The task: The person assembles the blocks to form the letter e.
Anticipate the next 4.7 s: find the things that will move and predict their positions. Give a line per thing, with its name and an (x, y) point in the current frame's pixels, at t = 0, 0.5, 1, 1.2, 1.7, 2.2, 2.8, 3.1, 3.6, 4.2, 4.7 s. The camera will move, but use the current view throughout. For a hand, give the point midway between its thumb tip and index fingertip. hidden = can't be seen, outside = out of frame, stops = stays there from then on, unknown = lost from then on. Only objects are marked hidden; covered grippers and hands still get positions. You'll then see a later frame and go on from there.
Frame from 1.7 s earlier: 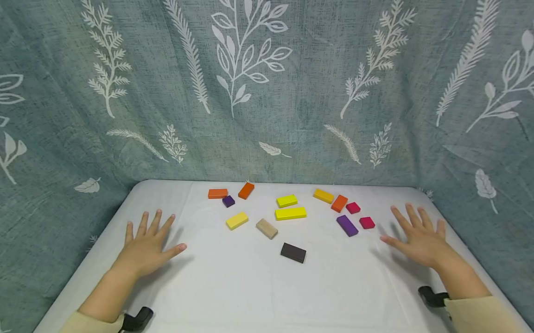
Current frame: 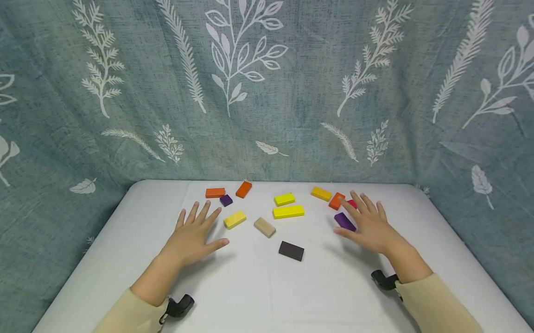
long yellow block: (289, 212) (289, 212) (289, 212) (289, 212) (289, 212) (288, 211) (289, 214) (292, 219) (293, 222) stops
left hand: (232, 222) (251, 220) (265, 220) (268, 218) (274, 222) (275, 226) (273, 223) stops
right hand: (341, 212) (324, 212) (310, 210) (306, 208) (300, 210) (297, 210) (299, 211) (301, 217) (302, 220) stops

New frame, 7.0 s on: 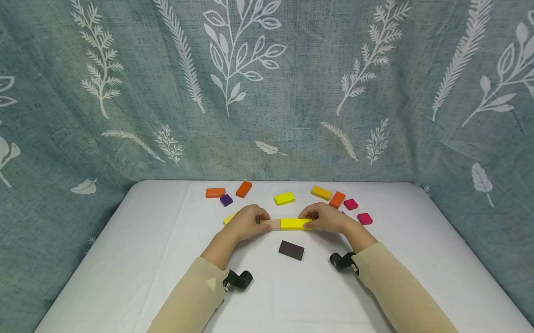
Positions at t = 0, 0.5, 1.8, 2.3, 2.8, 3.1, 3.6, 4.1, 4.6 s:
orange block: (337, 200) (337, 200) (337, 200) (337, 200) (337, 200) (337, 200) (336, 200) (333, 203) (324, 209)
left hand: (277, 222) (277, 221) (285, 219) stops
right hand: (306, 221) (307, 220) (308, 220) (308, 220) (317, 207) (331, 197) (339, 195) (336, 201) (327, 206)

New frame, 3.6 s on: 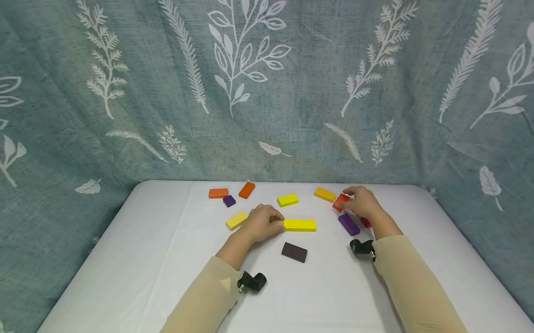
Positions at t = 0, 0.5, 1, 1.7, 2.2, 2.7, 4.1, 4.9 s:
orange block: (340, 202) (337, 205) (328, 211) (321, 213) (318, 212) (315, 211) stops
right hand: (343, 197) (340, 202) (331, 207) (325, 207) (322, 208) (319, 208) (315, 208) (315, 197)

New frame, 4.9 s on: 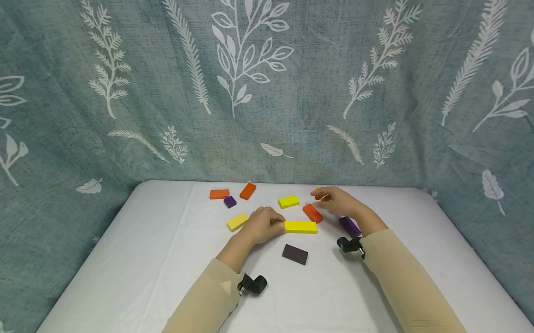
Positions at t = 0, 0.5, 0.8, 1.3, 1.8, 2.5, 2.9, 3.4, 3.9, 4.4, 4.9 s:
right hand: (317, 199) (304, 195) (297, 197) (297, 198) (300, 199) (301, 200) (302, 200) (302, 200) (315, 188) (328, 193) (328, 194)

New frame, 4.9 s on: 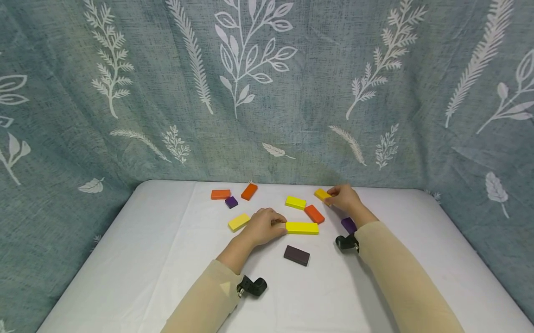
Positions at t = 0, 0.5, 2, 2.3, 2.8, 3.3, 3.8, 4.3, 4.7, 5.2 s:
golden-yellow block: (323, 195) (317, 192) (292, 195) (284, 196) (278, 196) (275, 198) (276, 201) stops
left hand: (293, 225) (293, 224) (284, 221) stops
right hand: (330, 195) (323, 192) (298, 194) (292, 195) (285, 194) (283, 195) (283, 198) stops

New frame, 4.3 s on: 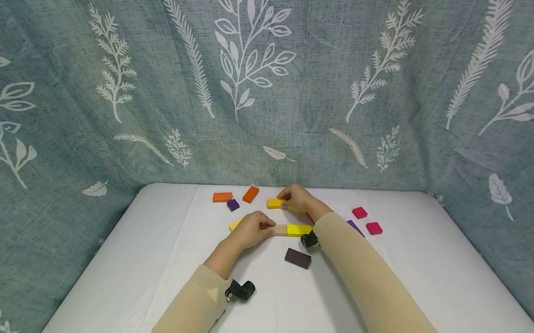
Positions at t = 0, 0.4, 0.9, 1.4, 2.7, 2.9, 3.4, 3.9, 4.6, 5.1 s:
left hand: (281, 226) (281, 225) (281, 226) (282, 226) (282, 226) (282, 226) (281, 226) (269, 206) (258, 195) (258, 196)
right hand: (285, 201) (285, 201) (285, 202) (286, 197) (291, 224) stops

